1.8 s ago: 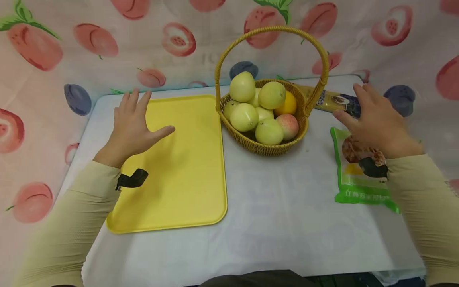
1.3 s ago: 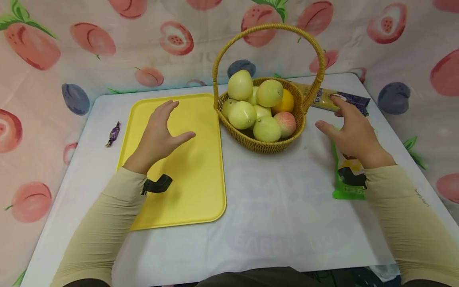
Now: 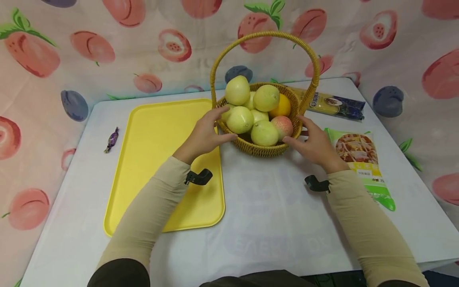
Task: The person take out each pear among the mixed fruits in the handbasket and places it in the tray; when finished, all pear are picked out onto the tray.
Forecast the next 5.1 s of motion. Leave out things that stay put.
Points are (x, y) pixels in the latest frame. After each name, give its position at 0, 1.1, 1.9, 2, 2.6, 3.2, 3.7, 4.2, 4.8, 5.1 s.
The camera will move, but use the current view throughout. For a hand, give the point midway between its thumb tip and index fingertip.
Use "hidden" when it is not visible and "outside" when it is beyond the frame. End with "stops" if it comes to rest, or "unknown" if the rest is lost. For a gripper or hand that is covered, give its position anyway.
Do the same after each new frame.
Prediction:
pale yellow-green pear: (240, 120) (241, 120) (236, 115) (234, 115) (208, 114) (167, 110) (145, 111) (138, 112) (136, 112) (134, 110)
left hand: (235, 122) (249, 119) (244, 113) (243, 113) (213, 112) (169, 106) (148, 106) (140, 106) (136, 107) (133, 104)

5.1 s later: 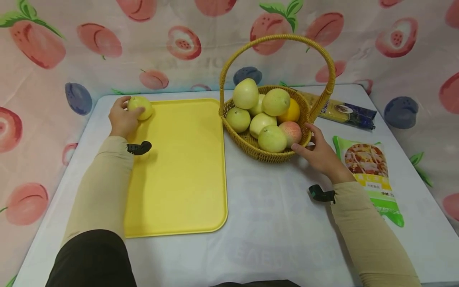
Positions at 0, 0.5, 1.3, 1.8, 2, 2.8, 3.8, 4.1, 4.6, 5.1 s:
left hand: (138, 101) (138, 98) (140, 90) (166, 104) (180, 113) (232, 135) (267, 130) (273, 131) (280, 135) (280, 138)

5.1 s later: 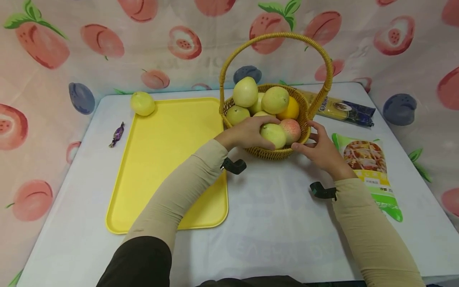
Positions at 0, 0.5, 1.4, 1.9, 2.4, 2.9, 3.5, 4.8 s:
pale yellow-green pear: (273, 136) (272, 134) (257, 127) (239, 124) (240, 122) (229, 125) (204, 125) (183, 106)
left hand: (279, 135) (279, 129) (265, 122) (248, 118) (246, 116) (231, 121) (206, 122) (185, 101)

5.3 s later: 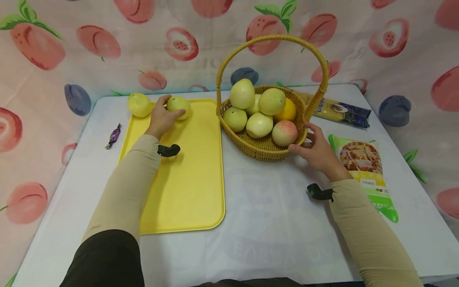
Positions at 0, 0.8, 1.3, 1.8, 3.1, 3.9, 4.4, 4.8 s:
left hand: (179, 102) (176, 98) (176, 96) (174, 94) (191, 114) (239, 118) (268, 109) (279, 104)

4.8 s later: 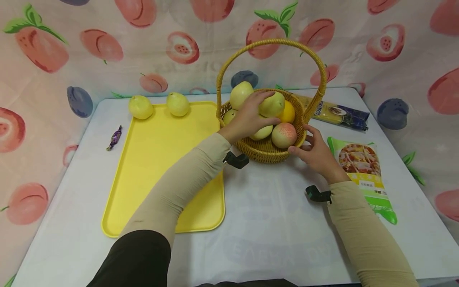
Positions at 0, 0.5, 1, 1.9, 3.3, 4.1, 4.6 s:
pale yellow-green pear: (272, 104) (272, 103) (273, 102) (277, 105) (257, 126) (209, 126) (177, 123)
left hand: (278, 106) (281, 102) (283, 100) (286, 101) (264, 121) (215, 122) (182, 120)

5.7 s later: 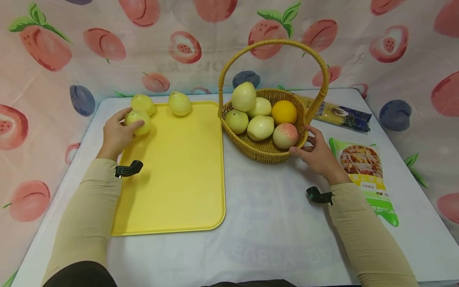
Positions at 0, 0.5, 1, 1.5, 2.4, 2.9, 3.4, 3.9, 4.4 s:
left hand: (140, 114) (137, 114) (135, 114) (130, 104) (190, 113) (224, 122) (250, 121) (267, 121) unknown

